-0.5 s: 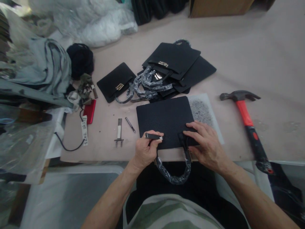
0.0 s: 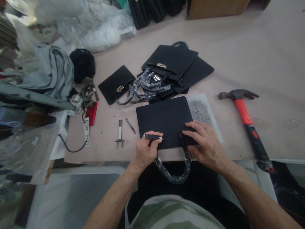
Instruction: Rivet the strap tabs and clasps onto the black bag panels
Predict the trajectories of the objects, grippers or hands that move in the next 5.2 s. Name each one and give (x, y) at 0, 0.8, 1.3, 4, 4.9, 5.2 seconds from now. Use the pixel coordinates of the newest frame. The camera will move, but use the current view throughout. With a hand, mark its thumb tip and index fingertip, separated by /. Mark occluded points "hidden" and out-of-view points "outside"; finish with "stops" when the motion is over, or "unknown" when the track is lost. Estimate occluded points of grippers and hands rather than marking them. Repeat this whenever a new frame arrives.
red and black claw hammer: (248, 124) (248, 124) (248, 124) outside (239, 124) (239, 124)
flat dark metal punch: (153, 137) (153, 135) (154, 135) (162, 136) (161, 140) (156, 138)
left hand: (159, 138)/(162, 136) (159, 138)/(161, 136) (159, 137)/(161, 136) (164, 142)/(165, 141) (165, 142)/(167, 140) (161, 139)/(163, 139)
right hand: (189, 143)/(183, 133) (189, 143)/(184, 134) (189, 143)/(184, 133) (275, 204)/(274, 201) (185, 141)/(183, 127) (177, 142)/(174, 127)

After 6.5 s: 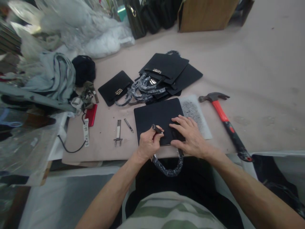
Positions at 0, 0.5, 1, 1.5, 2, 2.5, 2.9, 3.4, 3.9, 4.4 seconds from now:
red and black claw hammer: (226, 122) (224, 121) (252, 124) (214, 149) (232, 122) stops
flat dark metal punch: (157, 130) (161, 132) (162, 132) (161, 134) (161, 133) (123, 119) (105, 128) (104, 134) stops
thin round metal punch: (129, 125) (129, 125) (129, 125) (129, 125) (129, 125) (129, 125) (129, 125) (128, 125) (153, 126) (155, 129)
left hand: (161, 133)/(164, 132) (163, 135)/(166, 133) (163, 136)/(166, 135) (163, 136)/(165, 135) (164, 136)/(165, 134) (131, 117)/(131, 118) (106, 132)/(107, 131) (131, 122)/(125, 125) (156, 127)/(154, 125) (156, 127)/(156, 128)
right hand: (171, 140)/(169, 125) (222, 132)/(229, 131) (234, 142)/(240, 151) (226, 168)/(235, 173) (231, 125)/(230, 130) (171, 140)/(168, 127) stops

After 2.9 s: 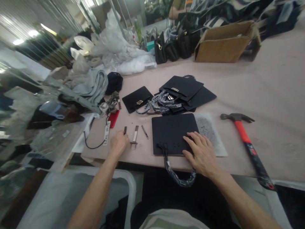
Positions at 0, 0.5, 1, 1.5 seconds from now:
thin round metal punch: (145, 132) (145, 132) (170, 134) (171, 137)
left hand: (125, 135)/(125, 134) (147, 129)/(143, 130) (173, 134)/(172, 133) (173, 135)/(173, 137)

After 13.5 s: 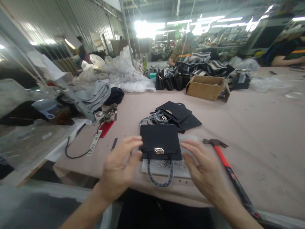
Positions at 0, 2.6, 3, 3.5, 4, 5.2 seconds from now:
black bag panel with clasp and handle: (160, 141) (160, 141) (166, 154) stops
left hand: (142, 159)/(146, 151) (144, 162)/(147, 159) (149, 172)/(152, 160) (150, 170)/(151, 159) (149, 170)/(149, 158) (123, 152)/(121, 153)
right hand: (183, 156)/(178, 149) (201, 182)/(196, 158) (185, 173)/(181, 162) (185, 173)/(182, 162) (174, 165)/(170, 156) (163, 166)/(161, 155)

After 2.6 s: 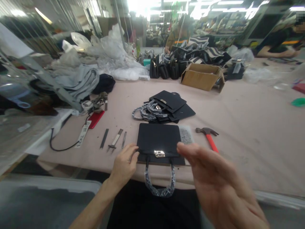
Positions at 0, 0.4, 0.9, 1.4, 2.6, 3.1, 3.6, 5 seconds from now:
silver two-prong punch: (115, 141) (115, 141) (115, 141) (115, 141) (116, 137) (119, 137) (130, 139) (127, 140)
left hand: (136, 152)/(140, 149) (141, 161)/(145, 150) (142, 159)/(144, 149) (142, 159)/(142, 148) (114, 143)/(112, 143) (124, 141)/(124, 139) (136, 142)/(138, 141) (134, 142)/(136, 142)
right hand: (194, 169)/(189, 146) (177, 160)/(174, 150) (177, 160)/(175, 150) (167, 153)/(163, 145) (156, 155)/(154, 145) (156, 154)/(154, 144) (156, 154)/(155, 144) (151, 159)/(142, 155)

